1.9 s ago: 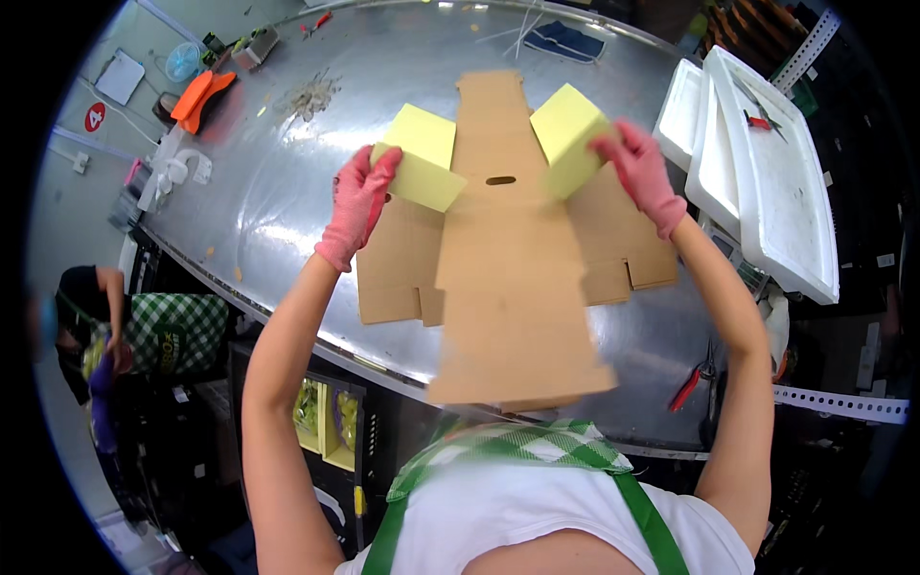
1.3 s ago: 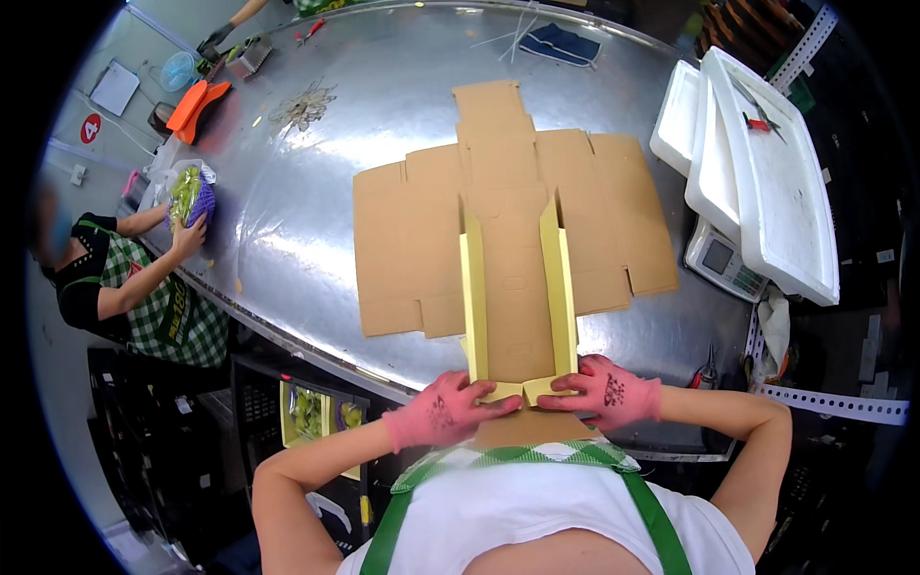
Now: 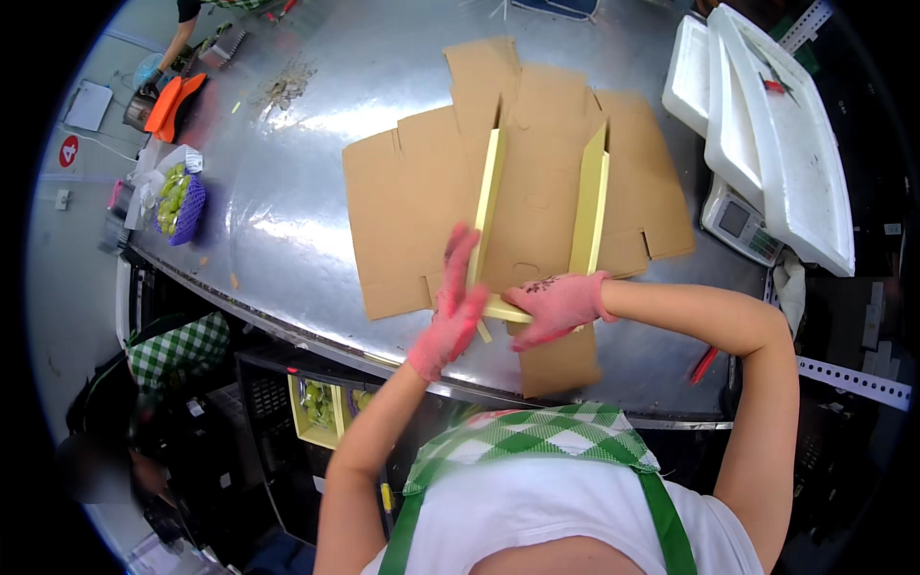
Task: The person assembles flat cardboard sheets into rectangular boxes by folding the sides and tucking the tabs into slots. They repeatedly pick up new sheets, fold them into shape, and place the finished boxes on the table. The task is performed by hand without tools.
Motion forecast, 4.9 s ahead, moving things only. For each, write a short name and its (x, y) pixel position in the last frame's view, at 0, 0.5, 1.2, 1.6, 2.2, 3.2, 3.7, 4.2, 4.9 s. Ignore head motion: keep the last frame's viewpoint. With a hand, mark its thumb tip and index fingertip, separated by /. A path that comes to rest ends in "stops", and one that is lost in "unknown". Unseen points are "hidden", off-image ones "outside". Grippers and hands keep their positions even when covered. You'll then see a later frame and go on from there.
yellow cardboard box: (540, 223) (542, 240) (537, 222) (527, 232) (516, 258) (524, 321) (522, 316) (526, 333) (524, 333)
left hand: (491, 287)/(486, 236) (479, 291)/(476, 258) (534, 331)/(549, 270) (524, 343)/(547, 321) (518, 253)/(485, 188) (537, 256)/(524, 248) (522, 246)/(519, 240) (518, 259)/(525, 235) (517, 279)/(512, 236)
right hand: (527, 343)/(516, 308) (525, 344)/(494, 314) (598, 291)/(617, 248) (578, 295)/(574, 270) (550, 216)/(575, 181) (578, 207)/(574, 187) (562, 200)/(548, 213) (561, 258)/(553, 240) (542, 286)/(545, 232)

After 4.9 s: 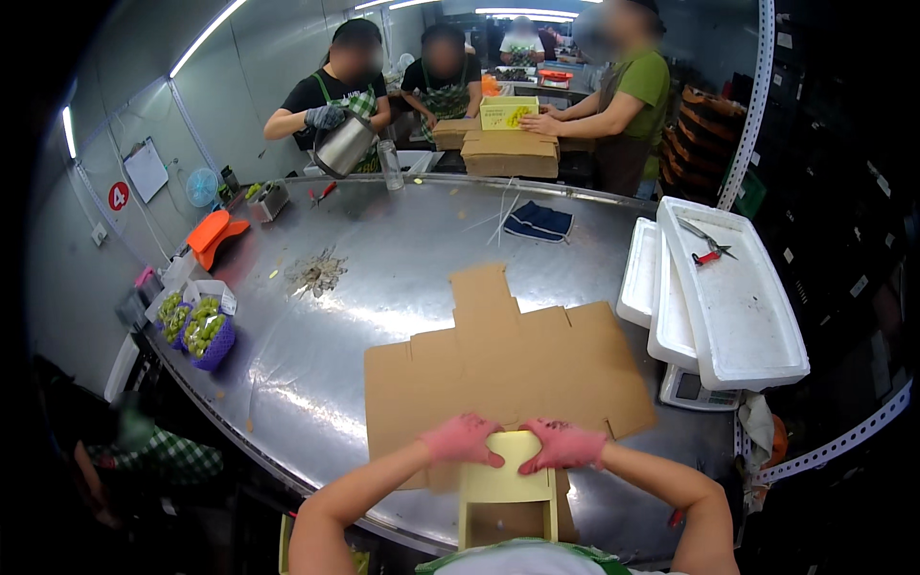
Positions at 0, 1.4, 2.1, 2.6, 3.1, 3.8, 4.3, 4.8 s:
yellow cardboard box: (507, 506) (491, 462) (493, 466) (499, 471) (498, 461) (509, 459) stops
left hand: (500, 464)/(497, 433) (520, 419)/(510, 374) (516, 412)/(517, 381) (514, 405)/(524, 387) (521, 416)/(519, 379) (440, 386)/(472, 389) (442, 389)/(469, 397) (406, 392)/(423, 376)
right hand: (520, 468)/(523, 428) (534, 400)/(529, 388) (540, 396)/(521, 402) (545, 404)/(523, 407) (542, 393)/(536, 389) (468, 416)/(470, 375) (470, 407)/(467, 379) (571, 359)/(562, 348)

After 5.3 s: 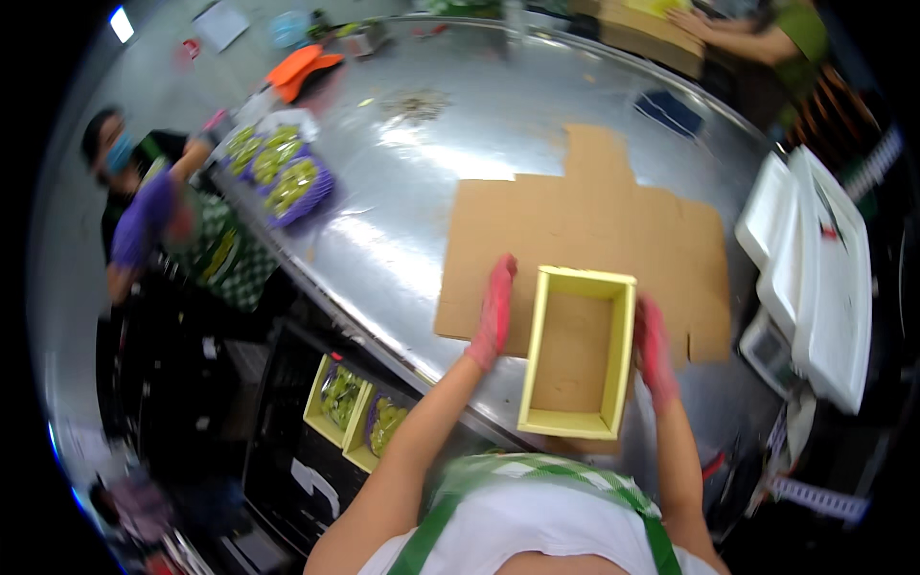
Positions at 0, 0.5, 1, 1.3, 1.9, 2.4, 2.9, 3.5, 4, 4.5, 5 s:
yellow cardboard box: (578, 352) (566, 235) (537, 98) stops
stack of flat cardboard sheets: (586, 270) (586, 270) (586, 270) (586, 270) (590, 281) (596, 284) (624, 287) stops
left hand: (500, 278)/(504, 261) (507, 376)/(498, 360) (500, 371)/(493, 358) (500, 369)/(492, 357) (476, 278)/(437, 264) (472, 271)/(439, 258) (483, 270)/(469, 234) (522, 296)/(472, 277) (558, 295)/(557, 263) (478, 376)/(524, 355) (535, 337)/(542, 317)
right hand: (643, 311)/(627, 300) (643, 276)/(619, 288) (544, 112)/(542, 120) (522, 225)/(525, 204) (676, 301)/(704, 296) (711, 301)/(718, 298) (713, 305)/(724, 292) (646, 312)/(681, 306) (644, 313)/(661, 286) (635, 368)/(620, 344) (628, 354)/(640, 330)

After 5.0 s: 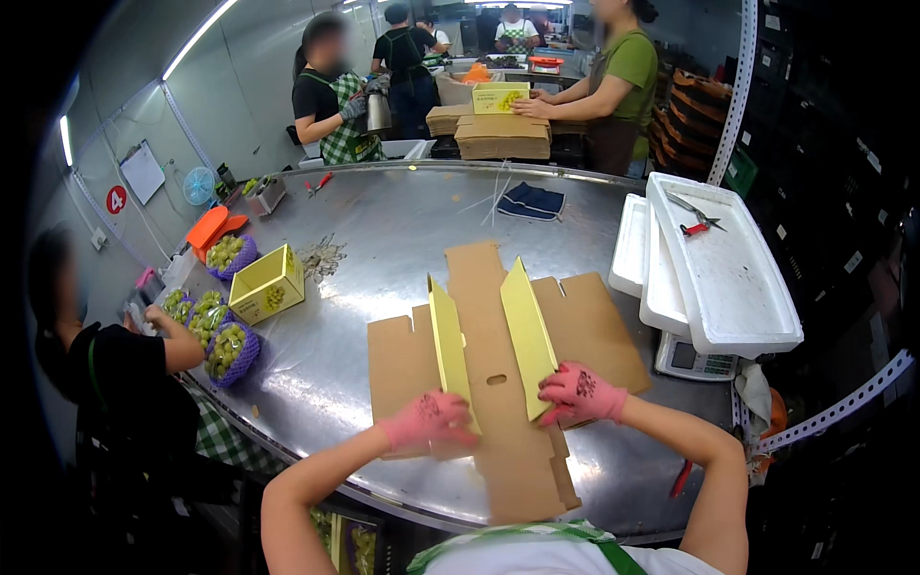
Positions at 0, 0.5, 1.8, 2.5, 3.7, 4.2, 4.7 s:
yellow cardboard box: (492, 352) (486, 361) (486, 317) (495, 398) (498, 416) (497, 365) (495, 370)
left hand: (462, 436)/(464, 419) (443, 434)/(441, 414) (386, 327)/(406, 333) (492, 499)/(500, 476) (482, 503)/(510, 490) (499, 445)/(503, 421) (505, 437)/(483, 436)
right hand: (546, 421)/(548, 399) (557, 414)/(559, 383) (585, 288)/(587, 290) (558, 481)/(525, 472) (560, 489)/(539, 489) (531, 432)/(513, 425) (563, 496)/(543, 475)

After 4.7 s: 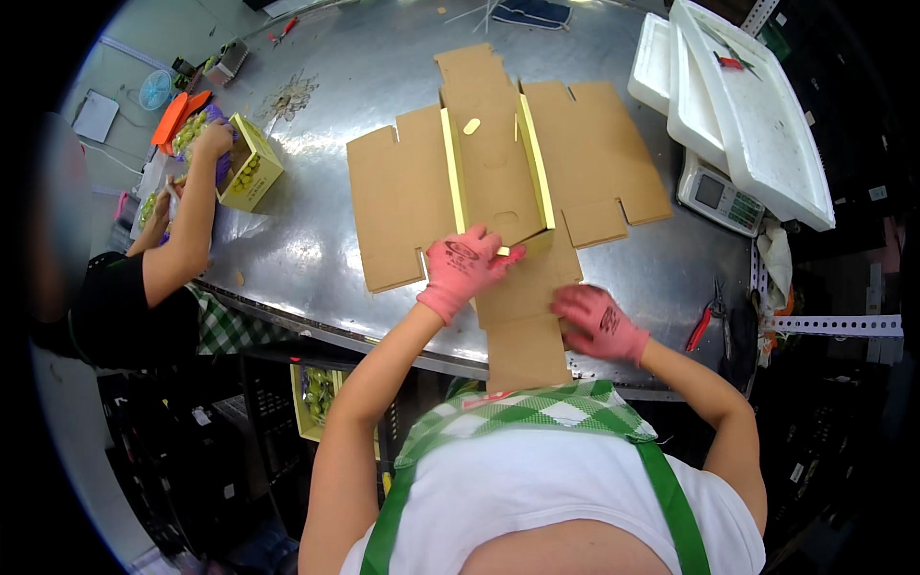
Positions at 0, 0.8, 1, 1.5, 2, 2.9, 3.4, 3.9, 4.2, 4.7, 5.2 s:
yellow cardboard box: (496, 180) (492, 150) (493, 142) (493, 141) (494, 142) (489, 139) (484, 131) (478, 129) (489, 133) (493, 117) (474, 121)
left hand: (510, 258)/(484, 257) (497, 196)/(469, 210) (506, 196)/(479, 208) (493, 205)/(473, 208) (484, 211)/(468, 214) (466, 227)/(457, 214) (492, 202)/(485, 186) (491, 197)/(482, 183) (491, 201)/(469, 189) (502, 198)/(503, 184) (502, 161)/(486, 163)
right hand: (575, 334)/(554, 306) (549, 224)/(546, 213) (560, 205)/(563, 195) (552, 193)/(617, 148) (585, 184)/(612, 169) (572, 169)/(573, 154) (515, 178)/(506, 160) (537, 186)/(521, 160) (537, 187)/(543, 169) (527, 177)/(524, 159) (553, 215)/(558, 210)

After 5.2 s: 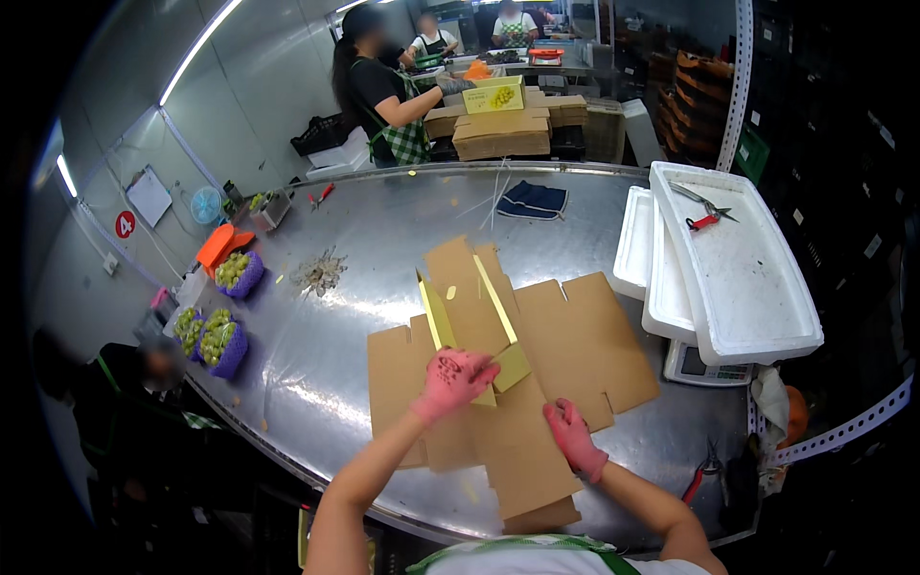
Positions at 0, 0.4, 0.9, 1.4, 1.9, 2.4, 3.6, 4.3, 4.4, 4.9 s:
yellow cardboard box: (474, 328) (475, 330) (462, 334) (464, 347) (462, 345) (470, 334) (473, 325) stops
left hand: (495, 368)/(482, 369) (495, 384)/(486, 381) (477, 372)/(464, 378) (481, 419)/(478, 409) (458, 406)/(451, 388) (436, 399)/(441, 380) (461, 395)/(462, 387) (471, 386)/(449, 349) (471, 389)/(450, 351) (471, 393)/(458, 381)
right hand: (545, 409)/(553, 401) (528, 416)/(529, 397) (532, 409)/(518, 380) (521, 425)/(493, 401) (506, 405)/(504, 388) (506, 403)/(505, 388) (513, 385)/(519, 372) (506, 386)/(493, 352) (508, 382)/(496, 350) (504, 384)/(514, 371)

